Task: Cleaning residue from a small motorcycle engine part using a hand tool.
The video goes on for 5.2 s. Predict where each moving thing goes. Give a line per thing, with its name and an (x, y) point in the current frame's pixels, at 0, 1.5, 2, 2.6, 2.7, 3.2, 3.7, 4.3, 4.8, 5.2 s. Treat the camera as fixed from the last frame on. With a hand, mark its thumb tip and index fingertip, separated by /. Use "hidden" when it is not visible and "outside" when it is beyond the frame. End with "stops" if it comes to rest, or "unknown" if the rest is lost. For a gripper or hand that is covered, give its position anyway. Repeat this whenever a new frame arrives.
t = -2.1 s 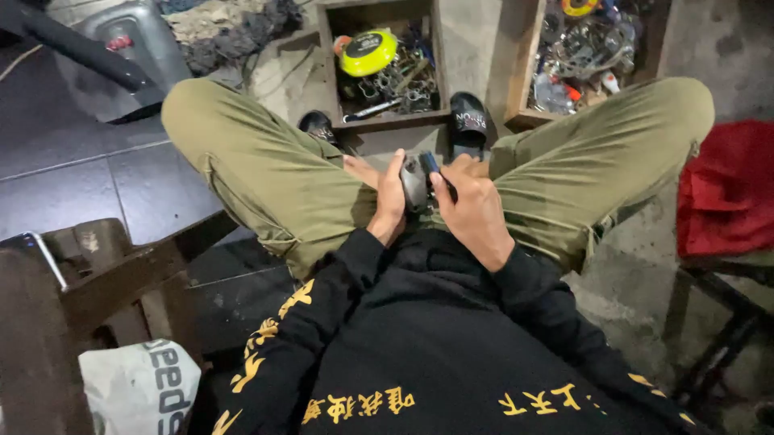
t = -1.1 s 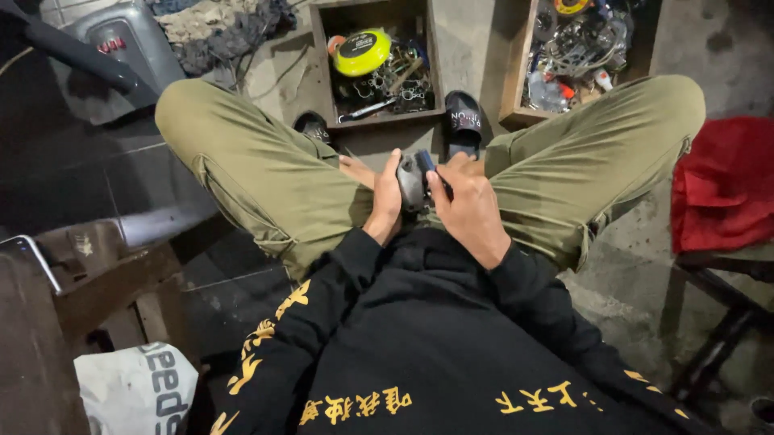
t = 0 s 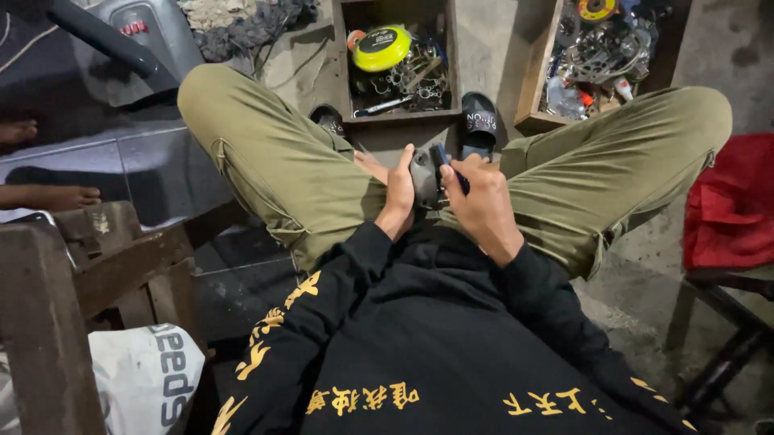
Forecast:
small gray metal engine part: (423, 179) (425, 180) (424, 179) (424, 181) (423, 180) (425, 175) (423, 177) (426, 172) (420, 140) (418, 144)
small blue-handled brush: (446, 166) (448, 173) (446, 167) (445, 170) (444, 173) (447, 171) (443, 172) (448, 158) (448, 143) (448, 139)
left hand: (417, 144)/(429, 158) (421, 146)/(433, 160) (411, 144)/(421, 155) (405, 146)/(417, 155) (417, 143)/(427, 159) (412, 141)/(422, 156) (419, 145)/(431, 161) (422, 141)/(435, 150) (406, 106)/(428, 118) (400, 112)/(427, 120)
right hand: (445, 169)/(449, 162) (441, 177)/(446, 170) (442, 172)/(447, 167) (440, 177)/(447, 169) (442, 179)/(445, 173) (442, 177)/(447, 175) (442, 178)/(446, 173) (443, 163)/(449, 156) (436, 153)/(444, 150) (441, 145)/(441, 138)

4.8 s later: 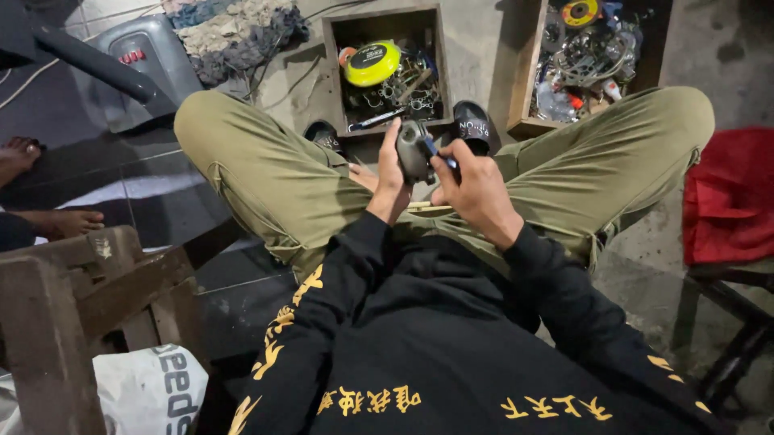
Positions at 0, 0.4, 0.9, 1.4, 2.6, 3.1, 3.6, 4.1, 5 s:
small gray metal engine part: (412, 152) (411, 156) (416, 163) stops
left hand: (396, 120)/(419, 130) (392, 126)/(418, 132) (410, 127)/(425, 136) (412, 131)/(427, 136) (412, 130)/(422, 143) (411, 129)/(422, 144) (408, 132)/(421, 145) (410, 131)/(423, 144) (416, 133)/(423, 145)
right hand: (427, 165)/(434, 161) (432, 157)/(432, 149) (433, 155)/(431, 145) (437, 152)/(439, 143) (434, 174)/(433, 164) (434, 173)/(431, 162) (432, 173)/(430, 162) (432, 174)/(431, 166) (435, 168)/(433, 158)

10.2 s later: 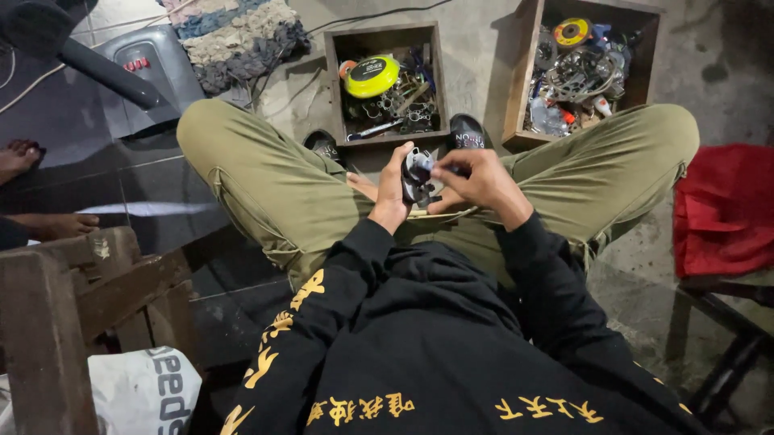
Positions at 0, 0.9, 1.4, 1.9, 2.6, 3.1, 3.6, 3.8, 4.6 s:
right hand: (433, 174)/(432, 167) (436, 156)/(442, 157) (433, 168)/(435, 169) (434, 177)/(438, 174) (430, 177)/(430, 174) (430, 180)/(432, 174) (430, 175)/(431, 172) (427, 178)/(427, 175) (438, 173)/(439, 170)

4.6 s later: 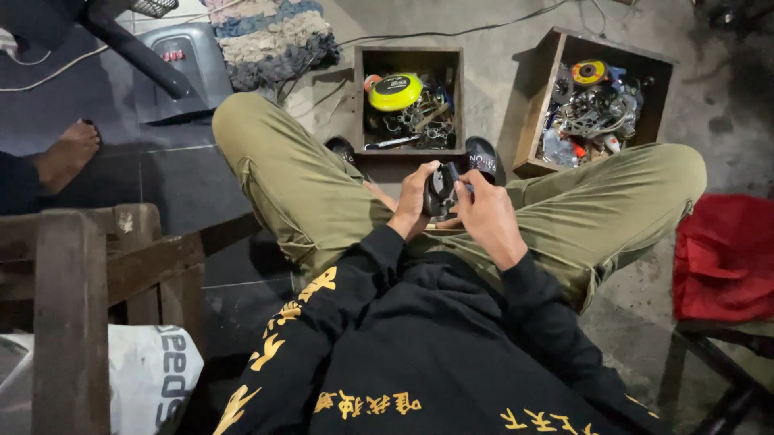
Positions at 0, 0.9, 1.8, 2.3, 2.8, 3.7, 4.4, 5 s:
right hand: (454, 186)/(455, 184) (456, 197)/(458, 197) (454, 190)/(456, 192) (458, 202)/(457, 202) (461, 196)/(461, 195) (458, 192)/(459, 193) (457, 190)/(460, 190) (457, 198)/(460, 197)

